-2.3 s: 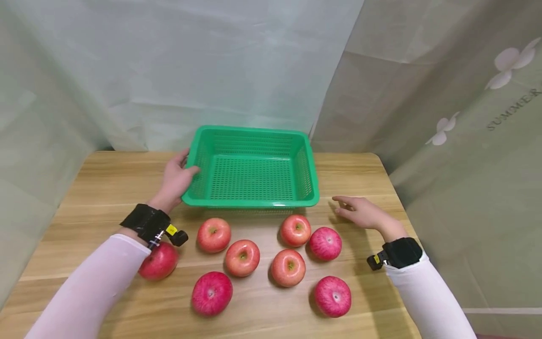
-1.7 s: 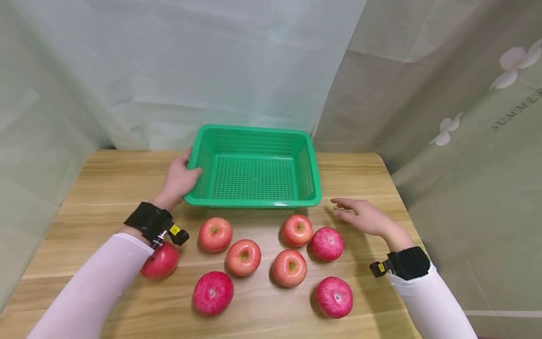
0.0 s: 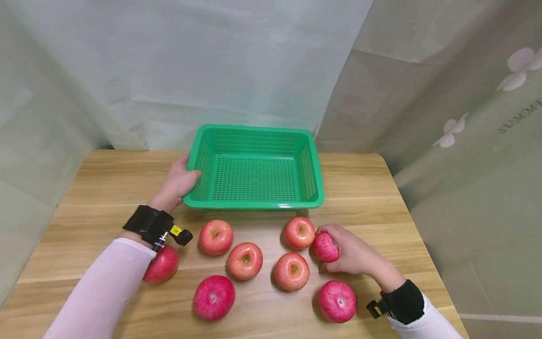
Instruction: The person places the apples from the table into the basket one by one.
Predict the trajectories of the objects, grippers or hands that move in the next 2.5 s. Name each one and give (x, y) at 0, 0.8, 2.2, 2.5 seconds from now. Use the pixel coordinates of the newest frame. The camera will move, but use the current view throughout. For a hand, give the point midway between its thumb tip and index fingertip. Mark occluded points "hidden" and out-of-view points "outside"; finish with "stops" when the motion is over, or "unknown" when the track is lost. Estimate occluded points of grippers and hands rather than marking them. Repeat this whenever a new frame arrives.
dark red apple: (328, 247) (328, 244) (343, 174) (326, 161)
right hand: (309, 252) (310, 249) (327, 173) (309, 162)

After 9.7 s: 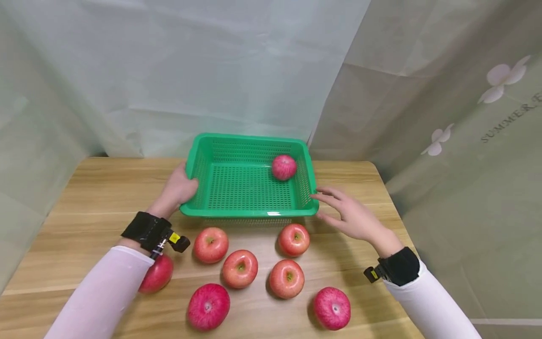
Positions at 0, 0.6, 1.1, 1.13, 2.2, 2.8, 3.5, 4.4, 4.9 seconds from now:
dark red apple: (332, 308) (332, 308) (332, 308) (332, 308) (332, 308) (333, 308) (333, 308) (332, 308) (347, 253)
right hand: (306, 208) (317, 221) (323, 255) (323, 260) (313, 308) (309, 320) (309, 317) (310, 314) (327, 260)

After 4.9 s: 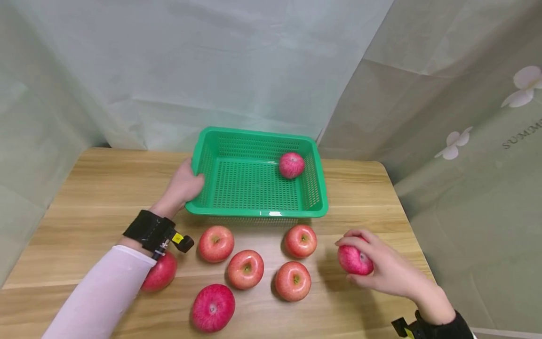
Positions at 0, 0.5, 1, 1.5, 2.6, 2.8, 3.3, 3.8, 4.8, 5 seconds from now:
dark red apple: (356, 258) (353, 221) (334, 191) (312, 187) (294, 192) (294, 192) (293, 196) stops
right hand: (334, 264) (333, 223) (314, 192) (294, 185) (279, 194) (278, 194) (278, 197) stops

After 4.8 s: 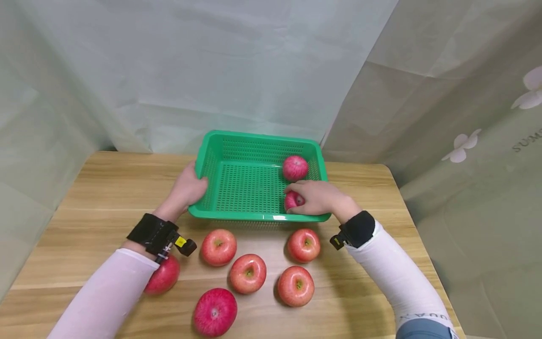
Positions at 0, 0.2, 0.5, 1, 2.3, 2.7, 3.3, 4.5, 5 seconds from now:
right hand: (277, 202) (278, 201) (277, 201) (276, 201) (294, 201) (303, 207) (316, 221) (294, 252) (287, 252)

